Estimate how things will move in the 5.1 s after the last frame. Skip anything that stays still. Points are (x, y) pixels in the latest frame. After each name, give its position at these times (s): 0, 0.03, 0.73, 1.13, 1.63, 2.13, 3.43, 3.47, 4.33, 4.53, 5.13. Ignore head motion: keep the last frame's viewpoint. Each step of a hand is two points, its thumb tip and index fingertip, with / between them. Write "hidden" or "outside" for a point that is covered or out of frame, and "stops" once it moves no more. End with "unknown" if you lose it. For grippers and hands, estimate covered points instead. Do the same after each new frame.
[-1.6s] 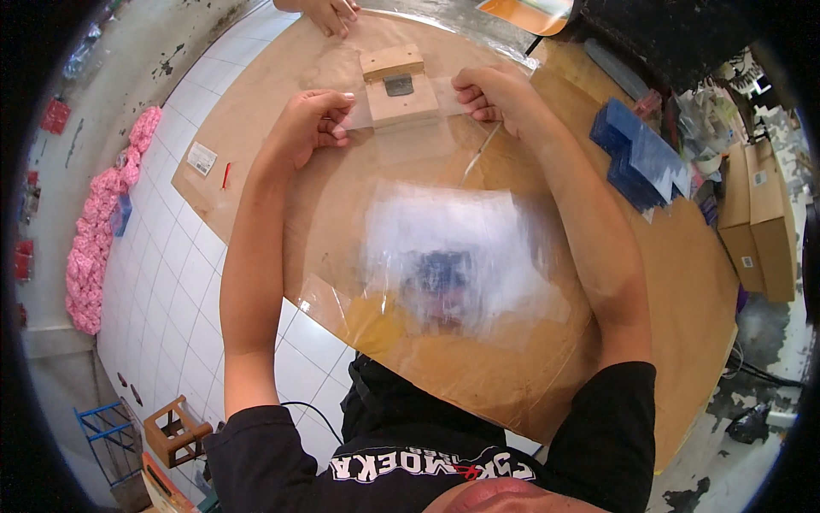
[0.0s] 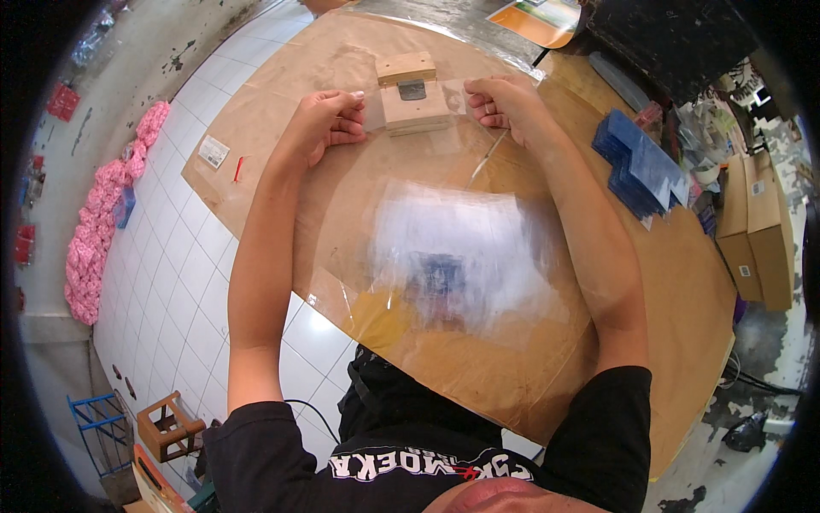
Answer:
left hand: (359, 93)/(361, 107) (359, 93)/(362, 107) (358, 89)/(358, 106) (358, 87)/(357, 106) (357, 86)/(358, 106) (356, 87)/(358, 104) (354, 112)/(342, 88) (354, 113)/(344, 88) (343, 92)/(339, 81) (340, 87)/(333, 77) (361, 87)/(360, 75)
right hand: (468, 82)/(473, 94) (468, 82)/(473, 94) (467, 81)/(471, 92) (468, 79)/(471, 91) (468, 80)/(472, 91) (468, 86)/(471, 90) (474, 96)/(481, 79) (474, 96)/(481, 79) (527, 173)/(531, 134) (516, 280)/(512, 225) (529, 254)/(529, 222)

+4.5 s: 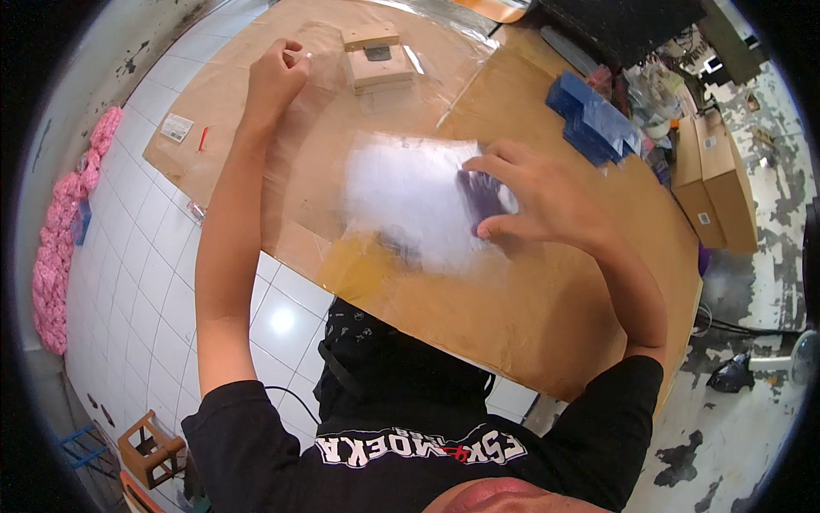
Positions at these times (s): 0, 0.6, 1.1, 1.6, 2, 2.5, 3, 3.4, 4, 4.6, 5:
clear plastic sheet: hidden (443, 174) (447, 163) (453, 155) (463, 144) (470, 136) (475, 126) (483, 128) (475, 120) stops
left hand: (306, 55)/(299, 48) (334, 44)/(334, 33) (486, 135)/(480, 124) (454, 123)/(444, 109) (459, 108)/(449, 87) (441, 90)/(440, 92) (437, 94)/(436, 104) (443, 97)/(441, 106) (427, 76)/(430, 101) (438, 87)/(436, 103) (440, 98)/(435, 109)
right hand: (487, 216)/(479, 163) (496, 191)/(494, 163) (489, 163)/(485, 164) (490, 161)/(483, 165) (501, 148)/(493, 153) (515, 138)/(500, 137) (537, 127)/(521, 124) (544, 125)/(529, 123) (533, 131)/(520, 127) stops

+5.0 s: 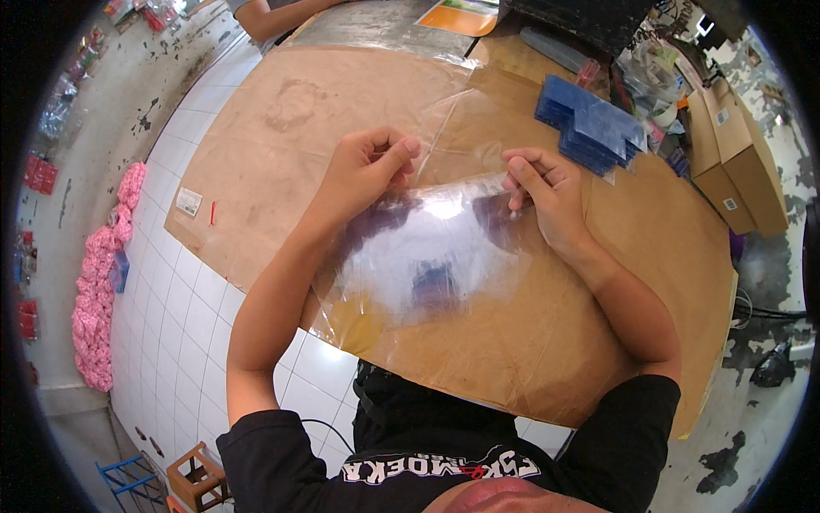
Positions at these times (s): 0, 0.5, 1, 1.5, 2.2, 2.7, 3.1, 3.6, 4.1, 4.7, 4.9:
clear plastic sheet: (457, 156) (458, 153) (453, 154) (466, 154) (459, 156) (393, 104) (359, 125) (347, 125) stops
left hand: (414, 146)/(412, 158) (402, 130)/(427, 142) (388, 124)/(389, 119) (397, 132)/(394, 131) (399, 135)/(395, 135) (330, 96)/(336, 118) (302, 125)/(302, 141) (297, 119)/(297, 139) stops
right hand: (515, 160)/(504, 160) (516, 164)/(506, 164) (511, 168)/(504, 170) (547, 138)/(524, 147) (528, 147)/(512, 153) (450, 76)/(452, 93) (399, 96)/(410, 106) (389, 93)/(403, 107) (393, 85)/(404, 99) stops

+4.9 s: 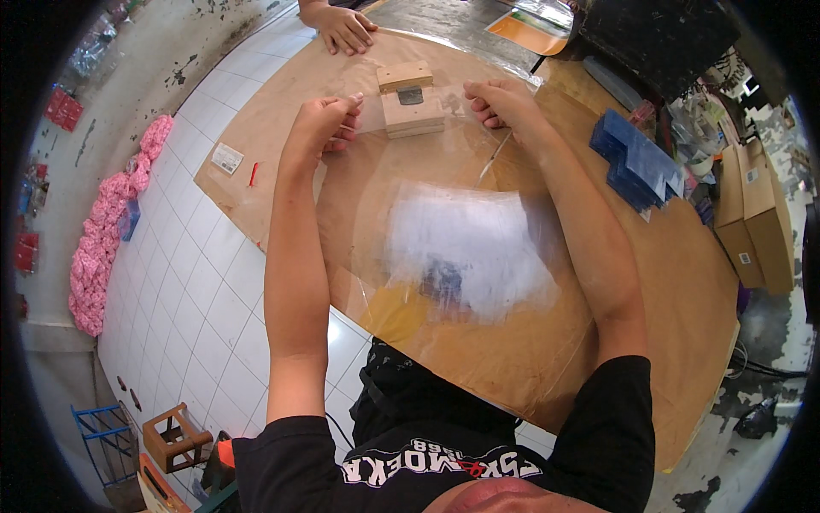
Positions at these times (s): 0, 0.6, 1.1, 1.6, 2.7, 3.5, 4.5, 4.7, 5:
left hand: (362, 98)/(357, 114) (359, 102)/(355, 115) (359, 96)/(355, 114) (359, 96)/(354, 115) (358, 98)/(354, 117) (356, 99)/(352, 117) (355, 97)/(352, 117) (339, 81)/(343, 106) (358, 61)/(358, 72)
right hand: (467, 84)/(471, 99) (467, 89)/(472, 104) (468, 87)/(471, 101) (469, 86)/(471, 100) (469, 91)/(473, 103) (470, 88)/(474, 104) (470, 90)/(473, 103) (473, 85)/(475, 96) (483, 73)/(491, 66)

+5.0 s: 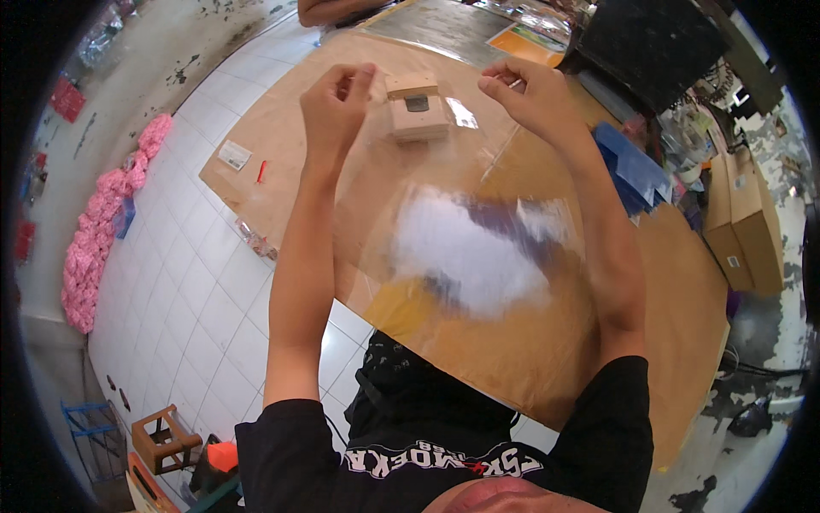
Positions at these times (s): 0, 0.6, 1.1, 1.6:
left hand: (369, 69)/(368, 80) (488, 258)/(502, 204) (495, 248)/(499, 227) (547, 262)/(545, 216)
right hand: (484, 85)/(491, 79) (537, 278)/(543, 223) (532, 275)/(536, 231) (551, 250)/(545, 252)

